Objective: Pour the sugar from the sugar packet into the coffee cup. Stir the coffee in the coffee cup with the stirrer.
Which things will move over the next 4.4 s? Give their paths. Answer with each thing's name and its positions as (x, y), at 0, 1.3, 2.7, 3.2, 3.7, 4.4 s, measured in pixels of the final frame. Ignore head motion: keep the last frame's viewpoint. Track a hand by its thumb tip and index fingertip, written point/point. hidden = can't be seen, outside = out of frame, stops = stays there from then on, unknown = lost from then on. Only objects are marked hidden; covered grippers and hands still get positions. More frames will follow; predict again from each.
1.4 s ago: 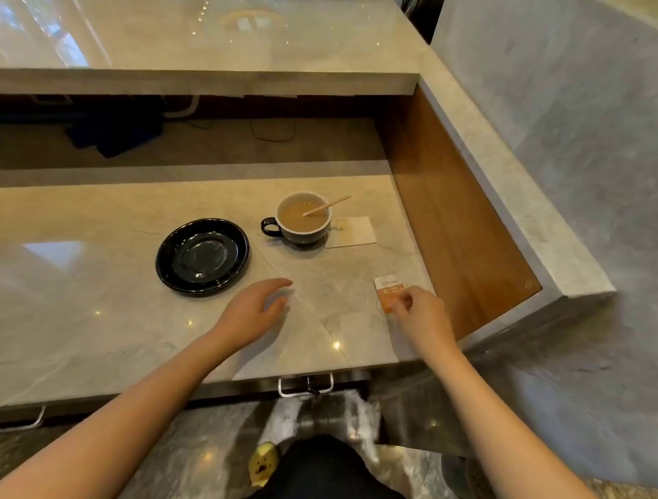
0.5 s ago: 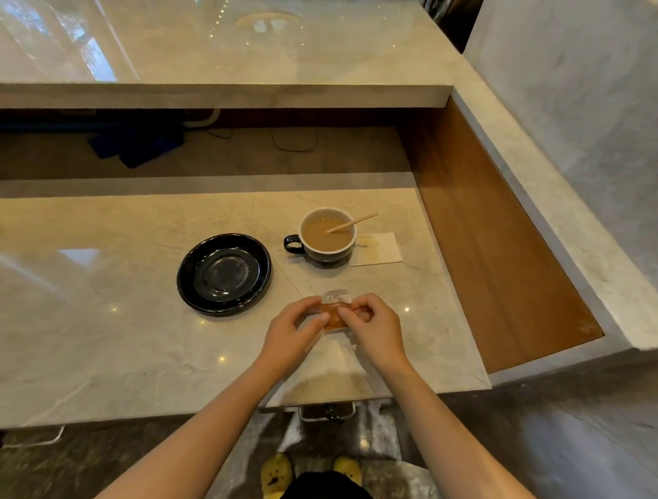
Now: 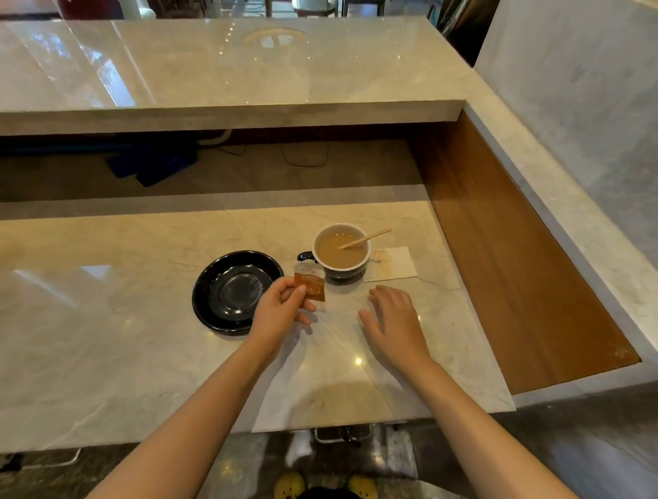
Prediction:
orange and white sugar packet: (309, 283) (314, 244) (319, 248) (316, 246) (322, 287) (423, 315)
left hand: (302, 288)/(309, 285) (310, 248)/(307, 240) (312, 248)/(311, 239) (311, 248)/(310, 239) (323, 290)/(328, 285) (327, 310)/(329, 292)
right hand: (362, 307)/(370, 289) (362, 320)/(374, 292) (362, 320)/(375, 293) (363, 319)/(376, 292) (367, 312)/(371, 295) (438, 307)/(431, 310)

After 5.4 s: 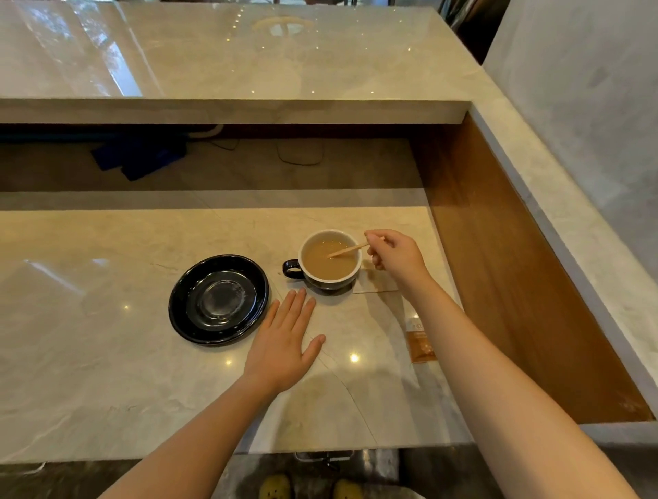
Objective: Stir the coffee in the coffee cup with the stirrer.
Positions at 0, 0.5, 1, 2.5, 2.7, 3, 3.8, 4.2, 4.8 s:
wooden stirrer: (353, 249) (351, 251) (328, 269) (356, 258) (340, 258) (339, 242) (354, 246) (366, 235) (398, 237)
right hand: (371, 235)/(365, 233) (359, 241)/(354, 243) (337, 260)/(333, 263) (368, 234)/(360, 245) (350, 237)/(343, 247) (352, 222)/(344, 231) (362, 225)/(355, 232) (376, 225)/(369, 225) (413, 236)/(405, 234)

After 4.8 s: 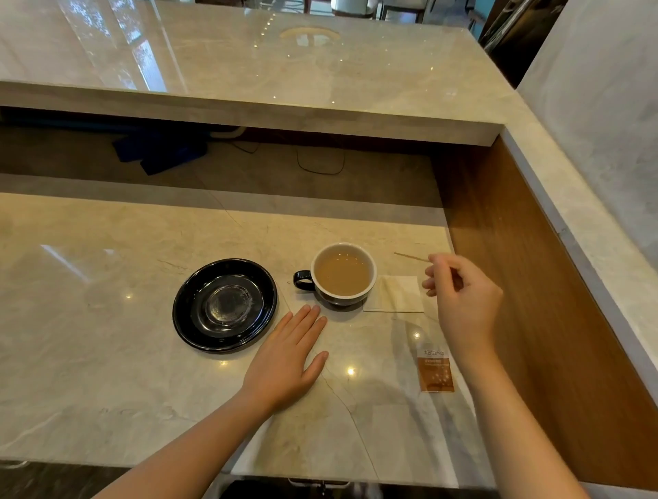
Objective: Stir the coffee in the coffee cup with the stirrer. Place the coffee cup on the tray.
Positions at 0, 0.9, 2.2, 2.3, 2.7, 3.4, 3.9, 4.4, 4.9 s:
wooden stirrer: (419, 258) (388, 315) stops
black coffee cup with white rim: (343, 275) (343, 275) (344, 274) (344, 275) (344, 275) (327, 265) (247, 275) (215, 289) (223, 291)
left hand: (328, 349)/(325, 309) (328, 349)/(325, 311) (311, 276)/(306, 281) (312, 275)/(308, 283) (311, 276)/(310, 292) (289, 267)/(280, 280) (208, 279)/(197, 292) (169, 298)/(181, 310) (187, 296)/(176, 313)
right hand: (436, 258)/(426, 256) (388, 332)/(394, 339) (344, 356)/(355, 332) stops

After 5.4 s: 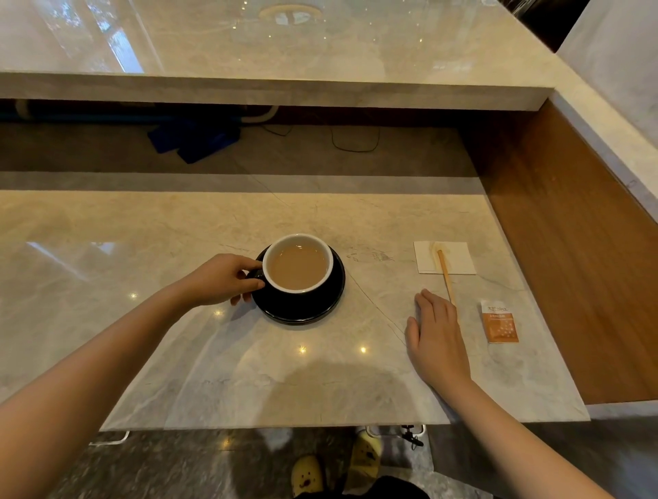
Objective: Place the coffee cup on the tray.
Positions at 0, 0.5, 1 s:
left hand: (261, 281)/(273, 269) (259, 276)/(272, 265) (259, 283)/(264, 259)

